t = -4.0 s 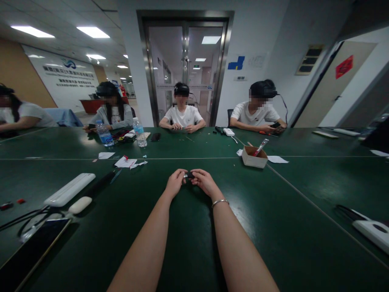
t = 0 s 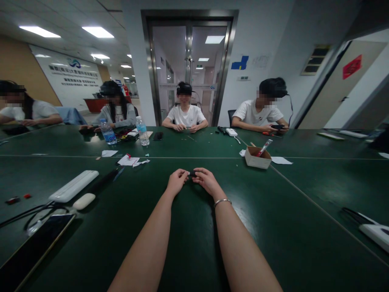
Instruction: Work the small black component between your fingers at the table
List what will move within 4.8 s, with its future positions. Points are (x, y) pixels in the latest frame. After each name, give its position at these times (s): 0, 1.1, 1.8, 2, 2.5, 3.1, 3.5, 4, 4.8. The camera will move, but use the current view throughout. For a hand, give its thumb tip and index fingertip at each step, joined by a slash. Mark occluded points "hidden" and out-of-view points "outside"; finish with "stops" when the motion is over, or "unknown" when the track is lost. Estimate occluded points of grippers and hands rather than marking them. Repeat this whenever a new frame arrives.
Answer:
left hand: (188, 172)/(188, 174) (188, 170)/(188, 175) (187, 170)/(186, 179) (187, 169)/(186, 180) (187, 169)/(187, 179) (189, 172)/(190, 172) (190, 173)/(190, 172) (187, 169)/(188, 179) (182, 165)/(185, 175)

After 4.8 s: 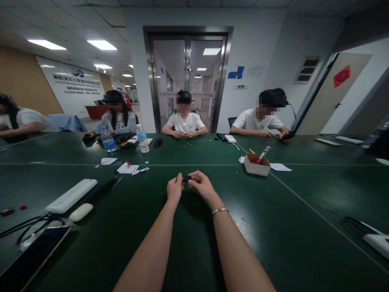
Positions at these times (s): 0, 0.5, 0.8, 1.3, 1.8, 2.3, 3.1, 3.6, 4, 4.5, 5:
left hand: (181, 173)/(184, 184) (189, 180)/(189, 181) (189, 181)/(189, 181) (187, 175)/(188, 182) (184, 175)/(185, 187) (184, 176)/(185, 188) (188, 179)/(189, 183) (188, 180)/(189, 182) (189, 184)/(190, 180) (189, 181)/(190, 178) (189, 180)/(189, 179)

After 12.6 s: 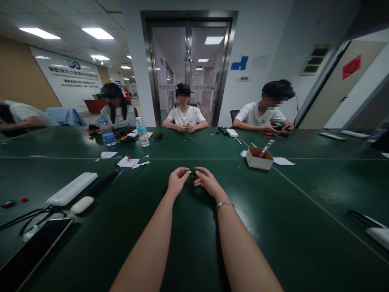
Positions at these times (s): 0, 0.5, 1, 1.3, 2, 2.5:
left hand: (190, 173)/(189, 170) (190, 173)/(190, 170) (189, 172)/(189, 170) (188, 172)/(188, 170) (189, 171)/(189, 171) (186, 169)/(185, 179)

